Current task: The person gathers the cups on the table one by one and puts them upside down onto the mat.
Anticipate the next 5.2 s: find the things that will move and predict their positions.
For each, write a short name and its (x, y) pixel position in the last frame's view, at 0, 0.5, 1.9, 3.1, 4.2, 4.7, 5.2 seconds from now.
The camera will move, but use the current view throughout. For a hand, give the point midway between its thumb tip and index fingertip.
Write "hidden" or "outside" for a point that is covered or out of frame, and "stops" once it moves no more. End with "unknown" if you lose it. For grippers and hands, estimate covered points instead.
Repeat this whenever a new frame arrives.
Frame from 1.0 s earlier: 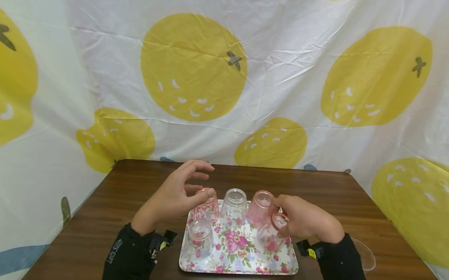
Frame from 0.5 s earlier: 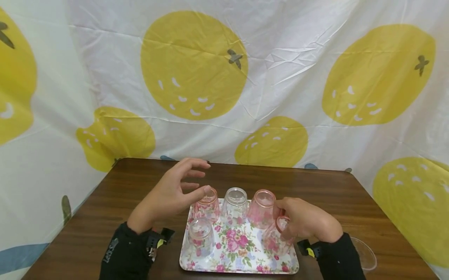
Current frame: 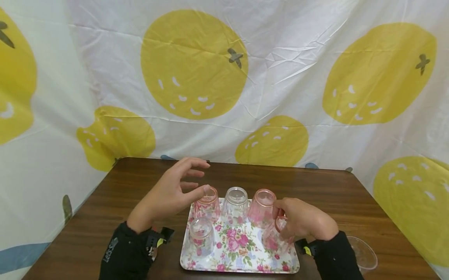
pink glass cup: (277, 235) (277, 238) (278, 245) stops
clear glass cup: (361, 255) (361, 255) (361, 255) (361, 255) (338, 239) (309, 202) (267, 188)
right hand: (273, 223) (268, 226) (271, 227) (322, 232) (321, 223) (299, 193) (272, 180)

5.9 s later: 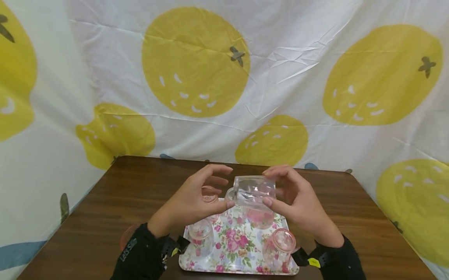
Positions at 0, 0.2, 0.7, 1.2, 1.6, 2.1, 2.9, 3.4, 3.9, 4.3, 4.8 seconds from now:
clear glass cup: (254, 192) (252, 193) (245, 192) (231, 202) (225, 212) (224, 219) (224, 226) stops
left hand: (229, 183) (229, 185) (225, 186) (226, 193) (225, 202) (224, 210) (222, 215) (225, 217) (224, 215) (219, 212) (193, 196)
right hand: (259, 184) (257, 185) (251, 184) (266, 172) (269, 172) (268, 174) (266, 177) stops

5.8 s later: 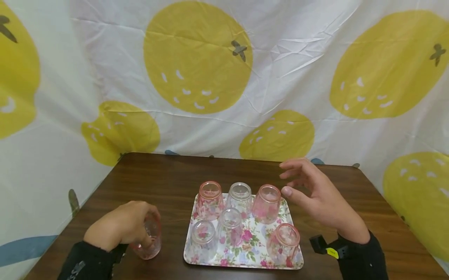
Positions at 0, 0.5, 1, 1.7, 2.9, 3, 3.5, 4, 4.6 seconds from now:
pink glass cup: (145, 237) (157, 223) (171, 200) (224, 177) (244, 183) (244, 183) (250, 181) (253, 196) (252, 213)
left hand: (157, 229) (164, 216) (172, 193) (211, 170) (232, 177) (232, 177) (226, 169) (219, 166) (216, 168)
right hand: (274, 175) (276, 175) (275, 176) (265, 175) (258, 177) (259, 177) (264, 176) (261, 190) (252, 207)

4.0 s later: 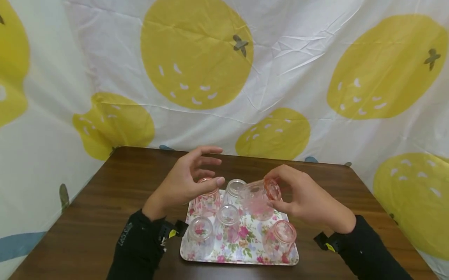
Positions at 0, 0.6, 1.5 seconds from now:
pink glass cup: (261, 196) (259, 213) (254, 222)
right hand: (261, 188) (251, 205) (246, 213)

